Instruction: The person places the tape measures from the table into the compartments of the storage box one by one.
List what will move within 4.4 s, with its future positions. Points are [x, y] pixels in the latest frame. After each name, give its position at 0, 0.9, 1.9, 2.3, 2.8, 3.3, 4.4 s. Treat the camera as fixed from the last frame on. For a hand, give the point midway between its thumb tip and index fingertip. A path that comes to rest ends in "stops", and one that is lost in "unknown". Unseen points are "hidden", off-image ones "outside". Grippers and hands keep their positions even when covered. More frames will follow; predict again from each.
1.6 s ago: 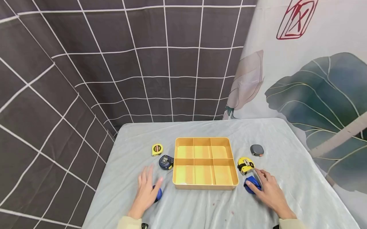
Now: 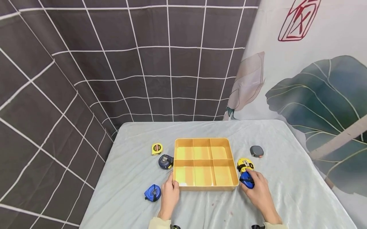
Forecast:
blue tape measure: [247, 180] [224, 172] [220, 175] [219, 176] [220, 175] [222, 178] [222, 178]
right hand: [247, 178] [223, 170] [222, 177] [223, 177] [222, 175] [246, 163] [245, 164]

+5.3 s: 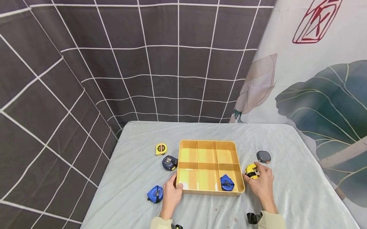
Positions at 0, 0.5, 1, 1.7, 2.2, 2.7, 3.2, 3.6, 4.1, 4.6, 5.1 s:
yellow and black tape measure: [252, 171] [244, 171] [222, 172] [204, 175] [202, 177] [202, 178] [202, 179] [205, 180] [208, 182] stops
right hand: [254, 171] [244, 169] [221, 171] [204, 175] [203, 177] [204, 178] [205, 179] [207, 177] [237, 160] [262, 152] [261, 156]

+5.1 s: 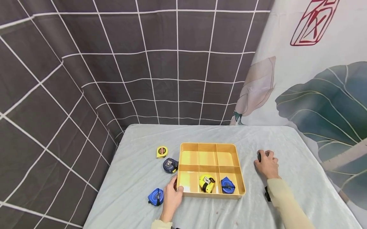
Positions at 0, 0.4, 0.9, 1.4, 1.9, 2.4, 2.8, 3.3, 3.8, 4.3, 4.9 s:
gray tape measure: [260, 156] [259, 156] [260, 157] [252, 160] [231, 165] [202, 173] [187, 178] [182, 179] [181, 180] [181, 181] [186, 182]
right hand: [262, 158] [261, 157] [262, 158] [252, 159] [231, 164] [201, 173] [187, 178] [184, 180] [184, 183] [184, 185] [188, 180]

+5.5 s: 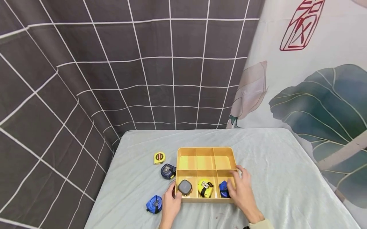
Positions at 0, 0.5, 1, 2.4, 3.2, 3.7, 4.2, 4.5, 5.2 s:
blue tape measure: [154, 204] [154, 204] [154, 204] [156, 199] [179, 174] [205, 165] [225, 161] [228, 157] [230, 162]
left hand: [179, 188] [179, 188] [178, 189] [159, 200] [182, 174] [209, 165] [228, 161] [230, 159] [232, 166]
right hand: [233, 178] [243, 179] [242, 181] stops

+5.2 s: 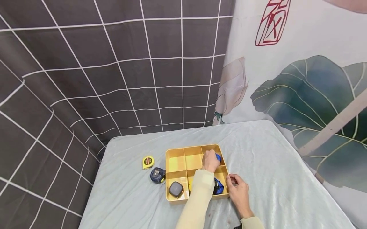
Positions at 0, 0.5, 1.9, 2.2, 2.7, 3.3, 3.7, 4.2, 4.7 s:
dark navy tape measure: [158, 175] [158, 175] [158, 175] [158, 175] [158, 175] [159, 174] [160, 173] [159, 175] [156, 168]
left hand: [220, 162] [220, 161] [221, 165] [212, 164] [168, 167] [162, 175] [163, 175] [163, 175] [160, 168]

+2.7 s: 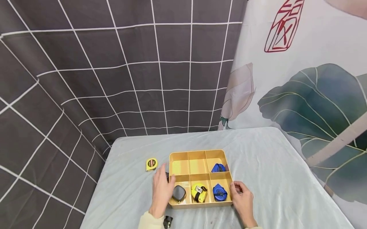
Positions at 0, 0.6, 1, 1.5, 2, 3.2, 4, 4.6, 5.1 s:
dark navy tape measure: [167, 176] [164, 177] [164, 176] [164, 177] [161, 170] [198, 163] [202, 161] [201, 165] [202, 168]
left hand: [172, 169] [165, 178] [166, 177] [167, 177] [164, 170] [200, 164] [204, 164] [202, 166] [203, 169]

